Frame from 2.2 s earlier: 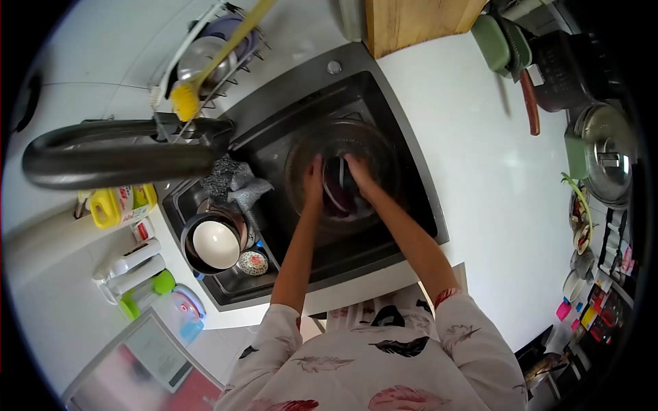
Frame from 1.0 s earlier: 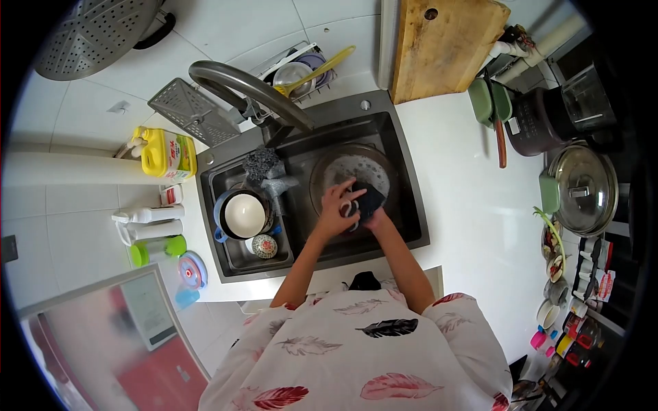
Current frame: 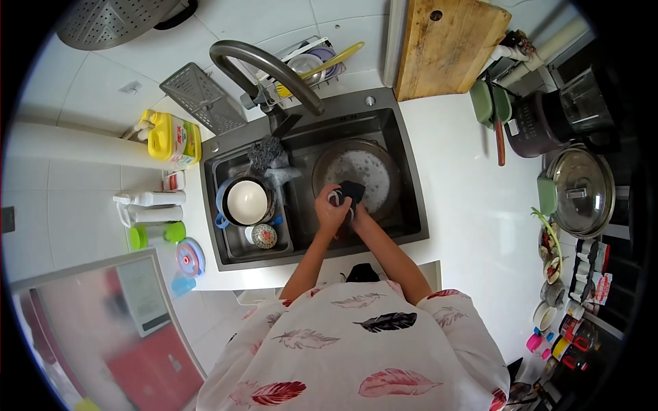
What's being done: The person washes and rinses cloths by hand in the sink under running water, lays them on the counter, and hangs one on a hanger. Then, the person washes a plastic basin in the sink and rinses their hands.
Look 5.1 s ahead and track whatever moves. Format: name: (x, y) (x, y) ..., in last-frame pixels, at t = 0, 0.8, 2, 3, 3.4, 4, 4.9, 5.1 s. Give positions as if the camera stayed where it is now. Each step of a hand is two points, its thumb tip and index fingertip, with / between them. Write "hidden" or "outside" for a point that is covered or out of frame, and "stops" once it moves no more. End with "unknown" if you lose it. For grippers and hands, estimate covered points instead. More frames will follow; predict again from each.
maroon cloth with white trim: (337, 213) (311, 228) (310, 232) (327, 206) (336, 198) (346, 183) (336, 184) (339, 180)
dark navy cloth: (350, 193) (295, 206) (295, 210) (313, 189) (329, 180) hidden hidden hidden
translucent plastic basin: (356, 180) (360, 180) (369, 161) (340, 184) stops
left hand: (346, 197)/(338, 189) (290, 209)/(284, 202) (290, 212)/(285, 207) (307, 182)/(303, 181) (324, 170)/(317, 168) (355, 154)/(350, 156) (355, 153)/(345, 145) (353, 159)/(346, 143)
right hand: (349, 188)/(336, 189) (381, 198)/(398, 197) (390, 199)/(396, 206) (339, 144)/(346, 130) (298, 132)/(287, 122) (360, 165)/(353, 157) (343, 162)/(344, 153) (350, 151)/(350, 146)

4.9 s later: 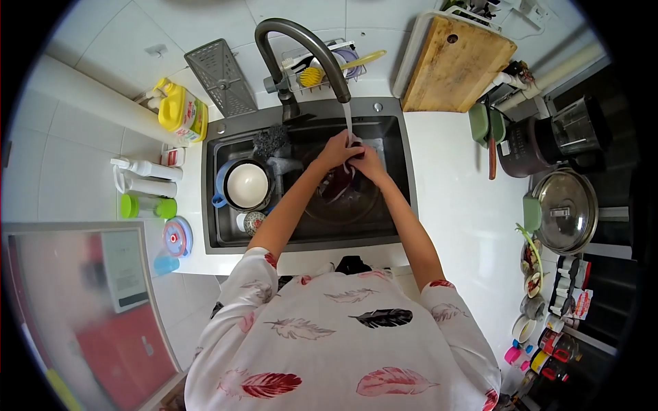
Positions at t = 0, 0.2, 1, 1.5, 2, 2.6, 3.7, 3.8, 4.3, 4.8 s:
maroon cloth with white trim: (339, 177) (344, 172) (355, 150) (349, 163) (353, 154) (352, 158) (341, 148) (342, 149) (353, 147) (352, 160)
left hand: (362, 150)/(352, 142) (361, 152)/(355, 138) (350, 148)/(346, 142) (353, 131)/(350, 133) (356, 132)/(352, 130) (351, 128)/(347, 126) (316, 151)/(318, 143) (323, 148)/(331, 144) (344, 132)/(349, 134) (350, 129)/(349, 144)
right hand: (349, 157)/(349, 150) (358, 146)/(359, 142) (364, 116)/(369, 114) (362, 141)/(367, 137) (363, 138)/(369, 137) (355, 126)/(357, 129) (359, 147)/(359, 134) (357, 145)/(353, 131) (348, 137)/(359, 140) (356, 143)/(350, 149)

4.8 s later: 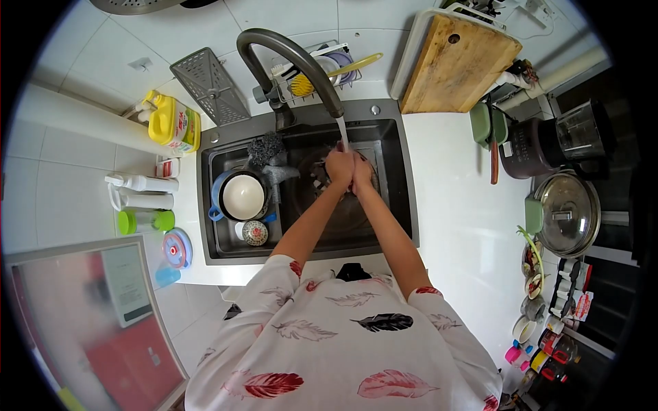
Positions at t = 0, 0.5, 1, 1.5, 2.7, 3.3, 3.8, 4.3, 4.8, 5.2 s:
maroon cloth with white trim: (350, 167) (350, 167) (349, 163) (350, 153) (354, 171) (356, 194) (368, 210) (428, 201) stops
dark navy cloth: (351, 185) (351, 185) (351, 185) (351, 185) (351, 185) (351, 185) (351, 185) (351, 185) (339, 176) (342, 191)
left hand: (346, 137)/(346, 151) (331, 148)/(337, 149) (345, 173)/(340, 165) (353, 166)/(352, 156) (358, 156)/(350, 156) (367, 184)/(363, 186) (374, 194)/(369, 197) (388, 199)/(387, 194) (330, 212)/(330, 208) (332, 203)/(328, 197)
right hand: (353, 150)/(347, 156) (364, 155)/(358, 151) (356, 155)/(355, 144) (362, 148)/(357, 132) (362, 157)/(348, 162) (364, 185)/(350, 180) (382, 195)/(374, 201) (445, 186)/(455, 190) (346, 191)/(346, 175) (345, 206)/(347, 194)

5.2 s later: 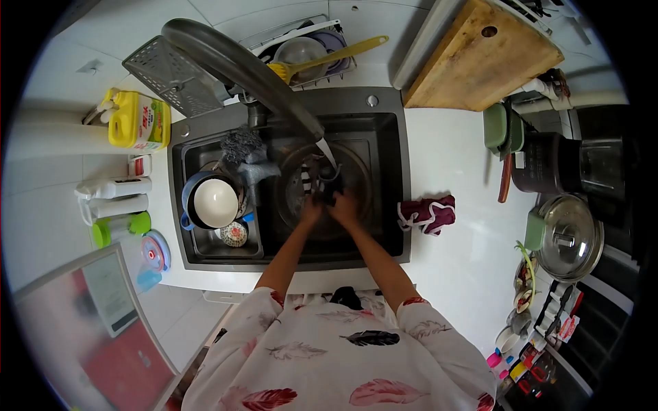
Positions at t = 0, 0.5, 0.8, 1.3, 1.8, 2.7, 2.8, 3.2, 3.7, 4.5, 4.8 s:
dark navy cloth: (329, 187) (332, 205) (335, 204) (322, 206) (317, 203) (324, 199) (325, 198) (338, 192) (333, 204) (315, 202) (319, 200)
left hand: (318, 199)/(314, 191) (327, 190)/(339, 198) (325, 204)/(322, 197) (310, 203)/(314, 205) (305, 197)/(316, 199) (319, 195)/(319, 200) (320, 195)/(317, 199) (289, 146)/(290, 145) (287, 143)/(288, 142) (305, 190)/(318, 189) (300, 190)/(313, 193)
right hand: (332, 206)/(335, 192) (336, 216)/(342, 217) (336, 205)/(346, 195) (330, 204)/(330, 184) (328, 204)/(333, 189) (324, 192)/(326, 197) (325, 192)/(326, 197) (334, 203)/(342, 189) (333, 209)/(329, 192) (303, 202)/(319, 193) (309, 196)/(318, 196)

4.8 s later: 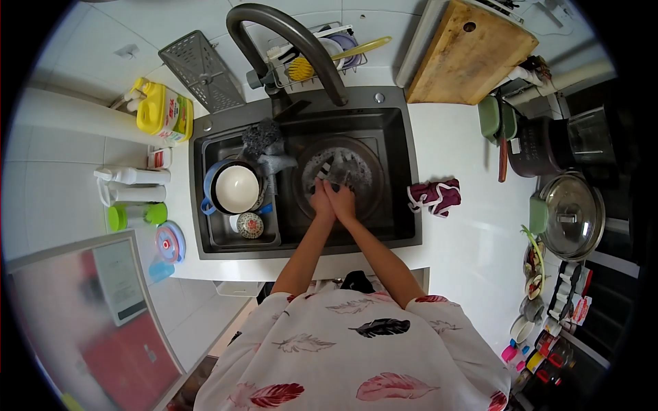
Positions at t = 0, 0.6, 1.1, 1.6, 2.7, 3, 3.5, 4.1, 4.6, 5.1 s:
dark navy cloth: (334, 188) (336, 199) (341, 195) (343, 198) (439, 194) stops
grey and white striped cloth: (325, 170) (325, 170) (325, 170) (325, 170) (327, 174) (330, 186) (327, 187) (341, 188) (330, 192) (326, 188)
left hand: (317, 177)/(328, 182) (318, 177)/(322, 177) (350, 191)/(342, 191) (349, 191)/(348, 200) (314, 203)/(309, 195) (319, 196)/(312, 195) (328, 197)/(334, 192) (322, 189)/(331, 189) (312, 189)/(325, 186) (320, 187)/(331, 186)
right hand: (326, 182)/(333, 184) (347, 185)/(327, 196) (345, 188)/(334, 180) (345, 196)/(336, 196) (336, 193)/(331, 181) (342, 195)/(336, 186) (312, 206)/(323, 200) (332, 197)/(332, 187) (311, 207)/(314, 203) (322, 184)/(328, 185)

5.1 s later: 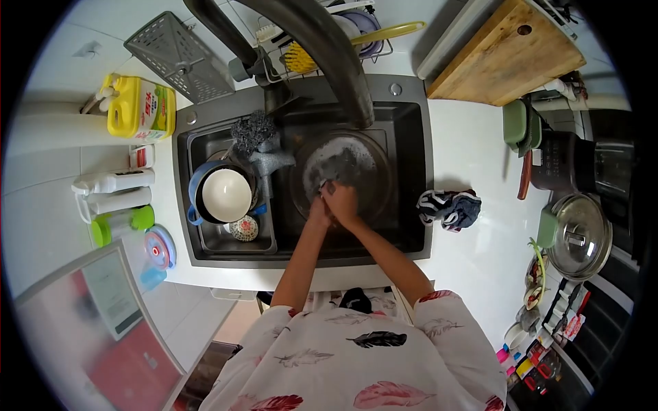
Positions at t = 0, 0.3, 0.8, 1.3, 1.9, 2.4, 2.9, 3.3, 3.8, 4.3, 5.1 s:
grey and white striped cloth: (328, 190) (338, 191) (324, 196) (325, 199) (334, 191) (338, 206) (299, 230) (307, 236) (303, 156) (303, 173) (300, 235)
translucent plastic basin: (342, 178) (342, 178) (342, 178) (342, 178) (342, 178) (342, 178) (344, 177) (360, 178) (380, 168) (341, 184) (367, 166)
dark faucet lever: (288, 106) (288, 106) (288, 106) (288, 106) (288, 106) (288, 106) (288, 106) (288, 106) (294, 105) (289, 117) (287, 122)
left hand: (321, 187)/(333, 185) (321, 188)/(331, 186) (308, 183)/(325, 188) (313, 188)/(332, 186) (329, 182)/(332, 184) (343, 199)/(338, 192) (287, 217)/(283, 209) (297, 217)/(271, 192) (311, 137)/(283, 94) (309, 154)/(286, 114) (300, 217)/(290, 196)
right hand: (324, 187)/(331, 188) (352, 173)/(360, 171) (334, 189)/(331, 184) (317, 212)/(326, 193) (336, 187)/(341, 187) (349, 195)/(338, 196) (375, 199)/(380, 199) (378, 202)/(384, 209) (388, 234)/(395, 239) (385, 195)/(391, 200) (374, 206)/(385, 213)

